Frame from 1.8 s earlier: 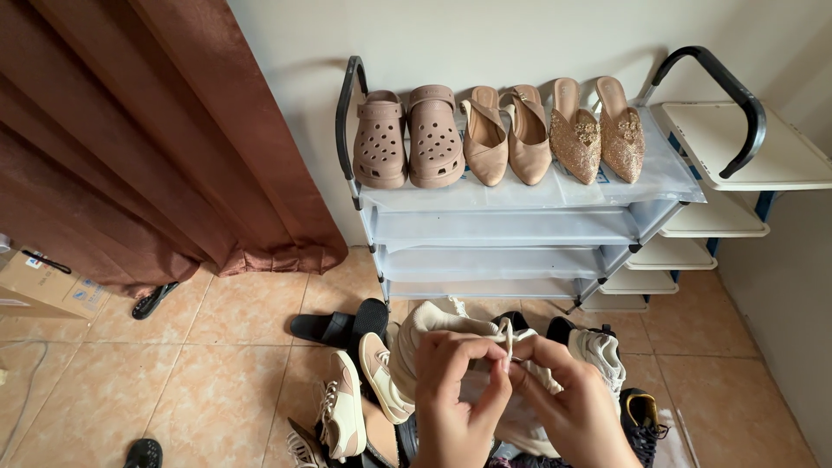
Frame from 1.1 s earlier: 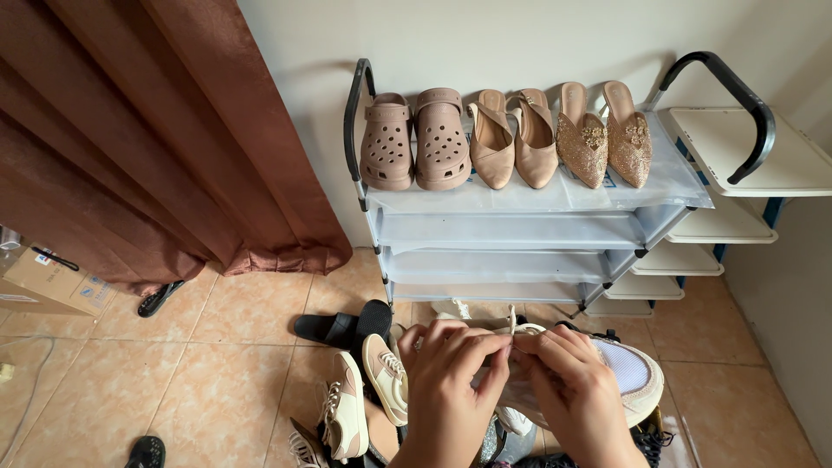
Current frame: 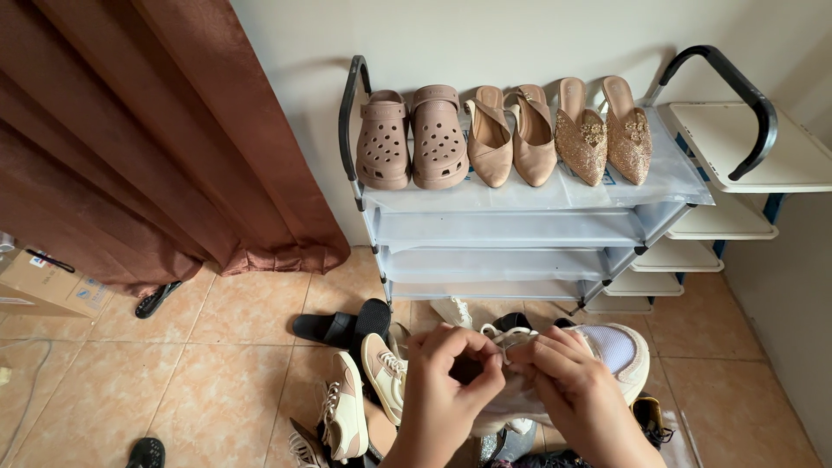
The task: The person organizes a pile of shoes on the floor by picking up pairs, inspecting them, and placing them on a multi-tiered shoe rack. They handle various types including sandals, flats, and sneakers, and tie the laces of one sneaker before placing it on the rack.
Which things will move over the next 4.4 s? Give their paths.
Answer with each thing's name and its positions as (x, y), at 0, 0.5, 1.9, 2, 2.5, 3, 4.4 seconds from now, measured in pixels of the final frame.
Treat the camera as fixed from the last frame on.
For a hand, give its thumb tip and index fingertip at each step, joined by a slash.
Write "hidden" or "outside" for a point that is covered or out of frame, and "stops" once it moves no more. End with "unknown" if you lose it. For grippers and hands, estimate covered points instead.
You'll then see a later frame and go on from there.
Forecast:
cream and white mesh sneaker: (526, 377) (535, 386) (497, 376) (496, 376) (502, 380) (505, 375) (515, 395)
left hand: (499, 363)/(488, 358) (508, 364)/(505, 346) (510, 389)/(505, 389) (512, 389)/(509, 386) (505, 391)/(510, 387) (511, 395)/(518, 396) (543, 417)/(524, 409)
right hand: (527, 373)/(519, 362) (531, 371)/(529, 367) (534, 398)/(539, 385) (532, 399)/(537, 386) (541, 406)/(543, 381) (553, 412)/(548, 386) (584, 441)/(552, 420)

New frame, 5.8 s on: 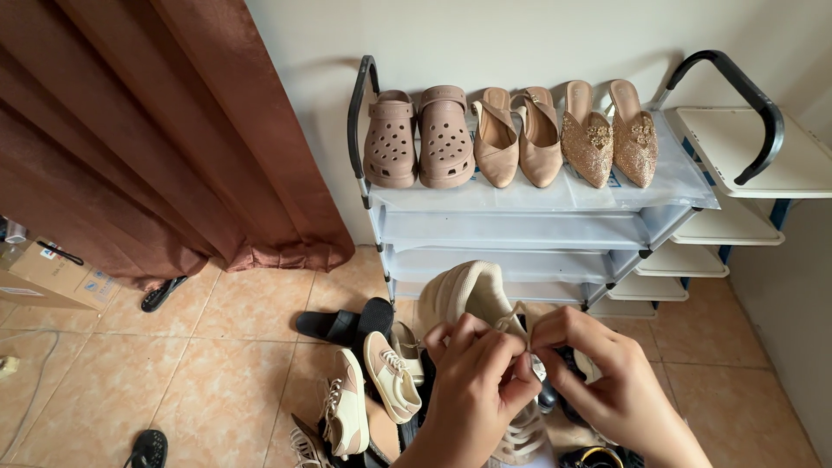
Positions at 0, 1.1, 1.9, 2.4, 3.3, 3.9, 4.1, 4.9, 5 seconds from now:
cream and white mesh sneaker: (501, 371) (516, 382) (512, 386) (512, 383) (505, 389) (516, 397) (518, 397) (515, 385) (515, 382)
left hand: (532, 364)/(519, 357) (517, 356)/(511, 355) (522, 372)/(519, 368) (526, 375)/(515, 374) (523, 369)/(518, 373) (522, 367)/(523, 355) (519, 364)/(518, 361) (512, 352)/(513, 346) (514, 350)/(514, 347)
right hand: (545, 359)/(541, 346) (534, 351)/(543, 331) (535, 366)/(541, 344) (534, 367)/(542, 343) (543, 367)/(547, 349) (535, 379)/(539, 349) (538, 363)/(539, 338) (531, 364)/(535, 336) (529, 362)/(535, 338)

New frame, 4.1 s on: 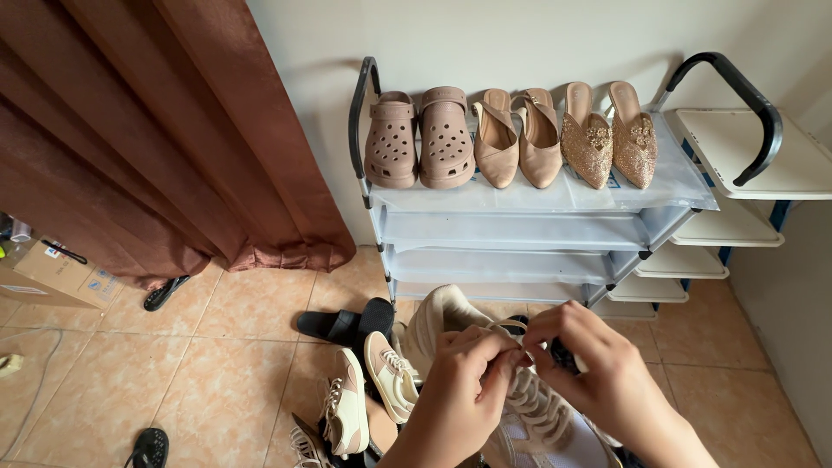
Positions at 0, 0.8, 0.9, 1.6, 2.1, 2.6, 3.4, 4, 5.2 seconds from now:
cream and white mesh sneaker: (515, 390) (512, 378) (512, 375) (507, 374) (507, 373) (507, 375) (504, 373) (514, 292) (470, 306)
left hand: (516, 358)/(514, 354) (509, 345)/(510, 340) (510, 344)/(511, 340) (504, 344)/(510, 337) (498, 341)/(503, 335) (509, 347)/(504, 351) (511, 335)/(509, 338) (485, 288)/(468, 263) (480, 319)/(427, 269)
right hand: (535, 356)/(535, 332) (527, 357)/(531, 329) (525, 355)/(531, 331) (539, 337)/(531, 318) (520, 351)/(523, 330) (524, 345)/(525, 330) (548, 355)/(503, 369) (522, 328)/(527, 292) (555, 311)/(537, 315)

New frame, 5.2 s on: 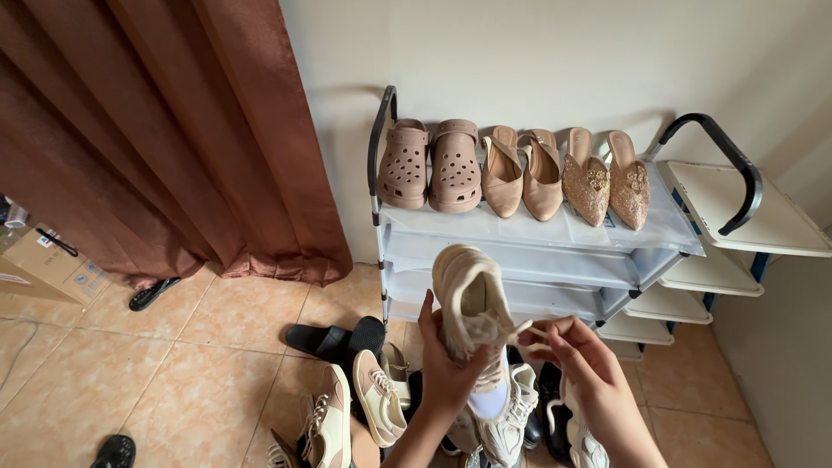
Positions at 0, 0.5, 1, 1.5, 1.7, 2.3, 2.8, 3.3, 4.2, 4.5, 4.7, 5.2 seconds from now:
cream and white mesh sneaker: (476, 328) (495, 366) (475, 396) (463, 418) (468, 418) (490, 427) (475, 389) (481, 407) (511, 395) (505, 377) (494, 388) (503, 370)
left hand: (485, 341)/(436, 289) (485, 345)/(478, 338) (476, 347)/(483, 314) (486, 353)/(477, 357) (465, 333)/(462, 329) (510, 383)/(511, 390) (502, 352)/(499, 361) (490, 335)/(492, 338) (519, 354)/(520, 359) (486, 323)/(493, 330) (472, 334)/(480, 334) (459, 348)/(480, 341)
right hand: (557, 338)/(539, 342) (549, 342)/(532, 343) (549, 362)/(531, 363) (514, 385)/(513, 383) (519, 372)/(513, 386) (540, 350)/(527, 353) (522, 377)/(508, 343) (513, 387)/(514, 381) (516, 374)/(519, 353) (552, 355)/(550, 354) (582, 343)/(565, 341) (663, 343)/(641, 354)

